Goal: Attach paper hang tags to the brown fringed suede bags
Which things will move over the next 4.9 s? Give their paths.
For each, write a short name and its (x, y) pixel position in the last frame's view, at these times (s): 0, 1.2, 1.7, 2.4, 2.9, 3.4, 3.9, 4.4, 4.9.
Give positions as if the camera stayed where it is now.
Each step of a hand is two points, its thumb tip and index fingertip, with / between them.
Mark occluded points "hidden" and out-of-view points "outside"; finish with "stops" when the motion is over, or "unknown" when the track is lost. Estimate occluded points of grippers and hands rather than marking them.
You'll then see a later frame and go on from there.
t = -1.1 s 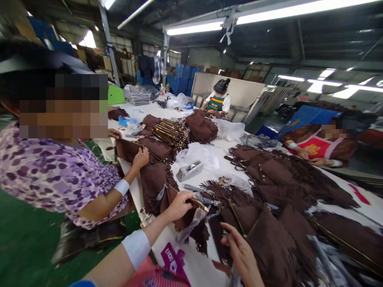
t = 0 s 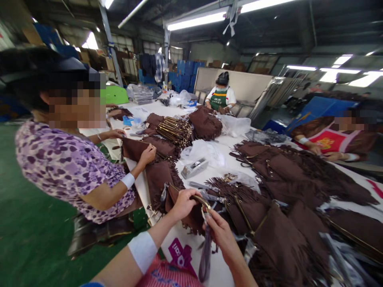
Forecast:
brown fringed suede bag: (189, 211) (195, 223) (192, 221) (198, 230) (193, 226) (196, 221) (195, 224) stops
plastic-wrapped wrist strap with gold clasp: (205, 254) hidden hidden (205, 253) (196, 247) (201, 243) (206, 258) (208, 257) (212, 246)
left hand: (197, 201)/(202, 200) (206, 217)/(210, 215) (206, 218)/(210, 218) (200, 222)/(206, 225) (205, 220)/(210, 221) (206, 206)/(206, 210) (206, 214)/(205, 215) (209, 219)/(206, 217) (207, 221)/(206, 218)
right hand: (205, 214)/(201, 213) (209, 224)/(206, 224) (210, 222)/(204, 223) (211, 220)/(209, 225) (211, 225)/(208, 216) (212, 225)/(209, 216) (210, 226)/(208, 223) (208, 229)/(205, 226) (209, 231)/(206, 232)

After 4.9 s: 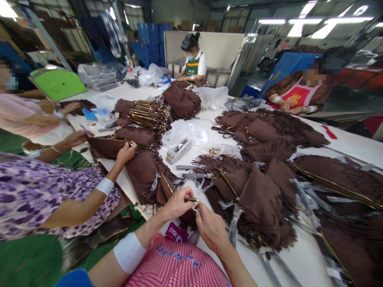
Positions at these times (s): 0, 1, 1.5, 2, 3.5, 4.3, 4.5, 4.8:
brown fringed suede bag: (183, 210) (179, 211) (186, 206) (199, 204) (193, 220) (192, 221) (198, 221) (205, 218)
plastic-wrapped wrist strap with gold clasp: (203, 224) (207, 204) (227, 230) hidden (211, 220) (208, 243) (217, 238) (223, 235)
left hand: (195, 203)/(193, 202) (189, 226)/(197, 226) (163, 178)/(165, 179) (183, 197)/(190, 189) (209, 222)/(203, 227) (208, 219)/(205, 223) (209, 218)/(214, 217) (210, 207)/(214, 204)
right hand: (198, 212)/(196, 213) (205, 203)/(203, 199) (232, 212)/(229, 203) unknown

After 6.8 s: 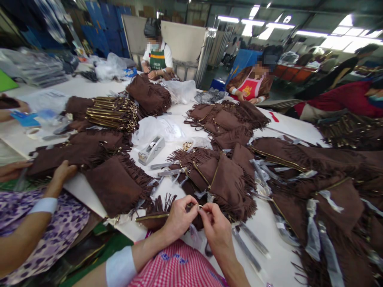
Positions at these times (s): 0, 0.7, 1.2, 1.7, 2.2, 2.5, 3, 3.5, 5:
brown fringed suede bag: (166, 218) (166, 219) (167, 221) (175, 234) (182, 237) (192, 240) (201, 241) (192, 242) (193, 241)
plastic-wrapped wrist strap with gold clasp: (208, 249) hidden hidden hidden hidden hidden hidden (249, 258) (280, 268)
left hand: (196, 207)/(199, 210) (194, 211)/(198, 208) (197, 207)/(200, 207) (200, 229)/(198, 224) (197, 225)/(200, 221) (200, 239)/(199, 228) (201, 245)/(201, 233) (198, 240)/(203, 243) (223, 233)/(224, 239)
right hand: (202, 211)/(202, 212) (204, 211)/(206, 216) (204, 213)/(198, 213) (204, 227)/(201, 230) (219, 237)/(214, 237) (231, 246)/(227, 244) (222, 264)/(224, 247) (238, 265)/(232, 264) (229, 236)/(227, 248)

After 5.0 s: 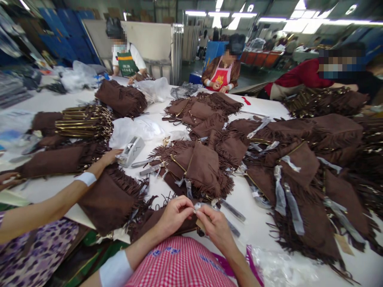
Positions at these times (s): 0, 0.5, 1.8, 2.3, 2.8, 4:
brown fringed suede bag: (162, 223) (162, 223) (162, 223) (160, 214) (119, 206) (117, 198)
plastic-wrapped wrist strap with gold clasp: (227, 224) (227, 224) (227, 224) (160, 191) (120, 171) (119, 171)
kraft paper hang tag: (200, 226) (204, 222) (163, 193) (181, 191) hidden hidden
left hand: (193, 210)/(193, 215) (187, 209)/(190, 211) (167, 194)/(167, 193) (168, 230)/(173, 210) (102, 201)/(91, 195) (196, 193)/(195, 197)
right hand: (197, 211)/(198, 222) (200, 210)/(199, 211) (204, 213)/(203, 212) unknown

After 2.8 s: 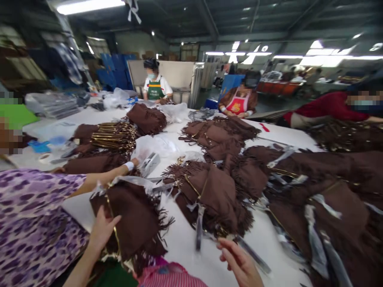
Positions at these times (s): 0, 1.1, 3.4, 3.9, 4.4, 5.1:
brown fringed suede bag: (132, 219) (131, 211) stops
brown fringed suede bag: hidden (240, 216) (193, 248) (193, 248) (193, 248) (197, 251)
kraft paper hang tag: hidden hidden (161, 162) (220, 270) (227, 282) hidden
left hand: (119, 211)/(110, 202) (212, 221)/(211, 226) (185, 160)/(182, 162) (219, 226)/(214, 224) (224, 244)/(215, 235) (240, 252)/(244, 254)
right hand: (224, 249)/(218, 242) (250, 263)/(245, 242) unknown

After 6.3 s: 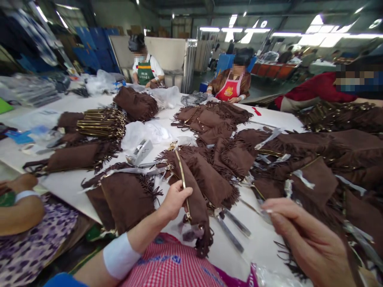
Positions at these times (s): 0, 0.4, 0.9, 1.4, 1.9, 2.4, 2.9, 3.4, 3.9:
brown fringed suede bag: (193, 199) (183, 218) (177, 218) (172, 206) (169, 207) (168, 208) (168, 208) (170, 206) (175, 203)
left hand: (195, 190)/(192, 189) (180, 214)/(183, 213) (179, 213)/(184, 212) (184, 192)/(187, 201) (203, 206)/(210, 208) (204, 211)/(206, 212) (202, 215)/(204, 213) (205, 212)/(206, 208) (205, 197)/(202, 200)
right hand: (267, 216)/(263, 217) (212, 259)/(214, 279) (209, 237)/(203, 242) (208, 210)/(203, 210) (210, 213)/(205, 216) (210, 210)/(207, 218) (213, 212)/(210, 218) (208, 211)/(205, 216) (213, 211)/(209, 210)

